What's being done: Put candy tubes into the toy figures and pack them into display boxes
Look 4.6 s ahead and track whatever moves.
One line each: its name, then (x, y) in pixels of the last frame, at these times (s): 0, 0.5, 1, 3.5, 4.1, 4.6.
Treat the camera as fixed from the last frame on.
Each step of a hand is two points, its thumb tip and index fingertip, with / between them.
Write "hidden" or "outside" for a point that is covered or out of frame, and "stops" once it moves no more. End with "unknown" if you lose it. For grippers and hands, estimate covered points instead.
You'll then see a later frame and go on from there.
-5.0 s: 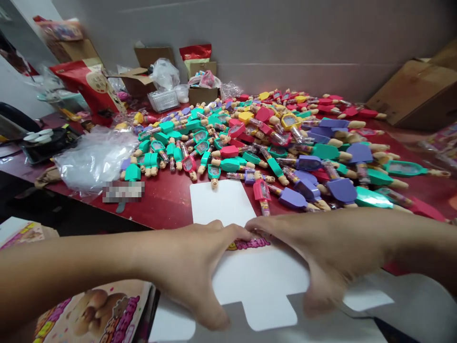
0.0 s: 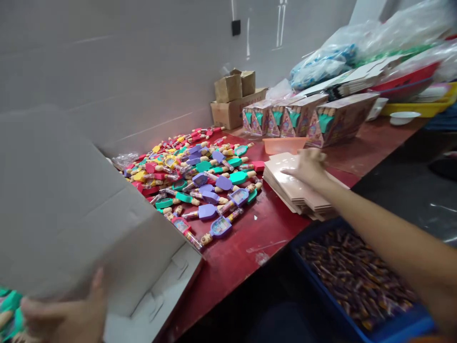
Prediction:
cardboard display box: hidden hidden (64, 244) (64, 244) (134, 215) (151, 247)
tan cardboard insert: hidden hidden (217, 221) outside (183, 313) (198, 294)

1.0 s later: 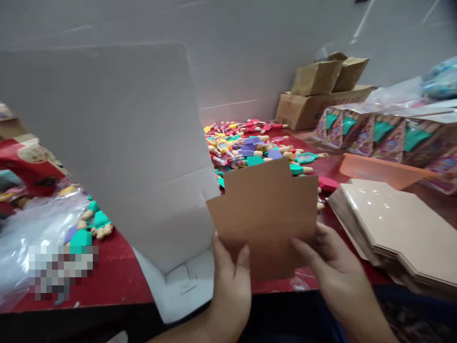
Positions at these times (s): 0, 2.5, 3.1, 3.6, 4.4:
cardboard display box: (143, 181) (143, 181) (191, 180) (197, 213) (207, 173)
tan cardboard insert: (264, 219) (203, 333) (202, 278) (214, 269) (205, 253)
right hand: (287, 242)/(293, 225) (239, 302)/(224, 275) (214, 257)/(206, 258) (216, 253)/(205, 251) (204, 241)/(204, 240)

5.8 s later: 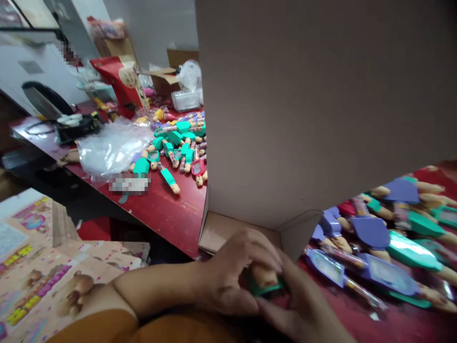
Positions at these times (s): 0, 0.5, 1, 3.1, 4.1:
green bear shovel toy: (266, 282) (238, 217) (224, 200) stops
green bear shovel toy: (257, 284) hidden hidden (224, 215) (224, 215)
green bear shovel toy: (141, 167) (141, 167) (141, 167) (141, 171) (163, 173)
green bear shovel toy: hidden hidden hidden (168, 154) (186, 157)
left hand: (259, 302)/(263, 274) (246, 257)/(256, 247) (240, 270)/(248, 263) (151, 168)/(143, 162) (191, 161)/(190, 161)
right hand: (258, 299)/(259, 258) (241, 211)/(250, 215) (219, 210)/(232, 201) (243, 259)/(256, 262) (226, 274)/(225, 269)

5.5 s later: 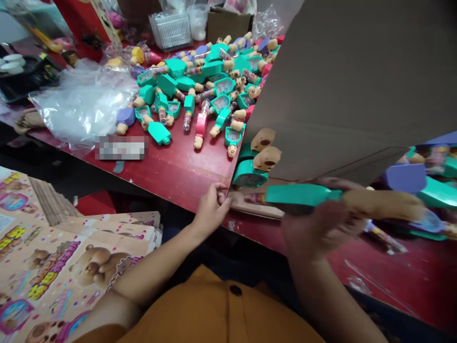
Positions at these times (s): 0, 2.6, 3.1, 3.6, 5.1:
green bear shovel toy: (307, 197) hidden (182, 180) stops
yellow bear shovel toy: hidden hidden (383, 52) (320, 219) (206, 136)
right hand: (336, 201)/(316, 191) (385, 90)/(384, 91) (367, 63)/(394, 48) (341, 214)/(319, 189) (299, 38)/(302, 38)

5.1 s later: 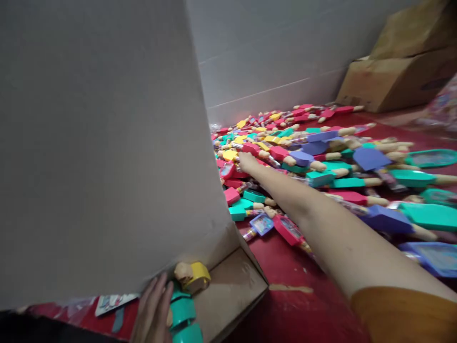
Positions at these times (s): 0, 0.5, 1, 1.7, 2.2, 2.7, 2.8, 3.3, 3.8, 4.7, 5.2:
yellow bear shovel toy: (230, 154) (274, 312) (225, 317) (183, 313) stops
yellow bear shovel toy: hidden hidden hidden hidden (250, 167) (298, 333) outside outside (190, 331) outside outside
green bear shovel toy: (287, 207) (287, 207) (287, 207) (287, 207) (287, 207) (287, 207) (287, 207) (287, 207) (287, 207) (311, 338) (216, 261)
right hand: (229, 153)/(232, 151) outside (225, 291)/(229, 287) (221, 220)/(222, 214) (252, 165)/(257, 168) unknown

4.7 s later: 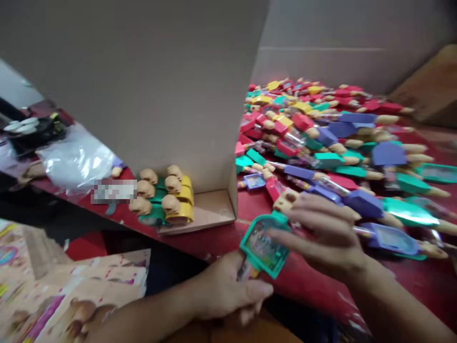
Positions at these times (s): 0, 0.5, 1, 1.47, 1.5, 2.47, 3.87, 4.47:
green bear shovel toy: (266, 244) (214, 178) (204, 186) (199, 182) stops
green bear shovel toy: (256, 156) (256, 156) (256, 156) (259, 177) (260, 178) (274, 252) (199, 196) (199, 196)
purple bear shovel toy: (253, 181) (253, 181) (253, 181) (253, 181) (253, 181) (253, 181) (247, 183) (249, 217)
left hand: (268, 275)/(267, 264) (188, 201)/(193, 184) (183, 194)/(188, 171) (182, 192)/(185, 167) (182, 191)/(184, 167) (235, 257)/(231, 249) (212, 259)/(228, 252) (241, 261)/(242, 240)
right hand: (291, 230)/(287, 233) (210, 172)/(220, 176) (191, 180)/(200, 174) (252, 151)/(247, 149) (253, 151)/(251, 149) (306, 242)/(312, 215) (250, 185)/(244, 185) (268, 218)/(277, 194)

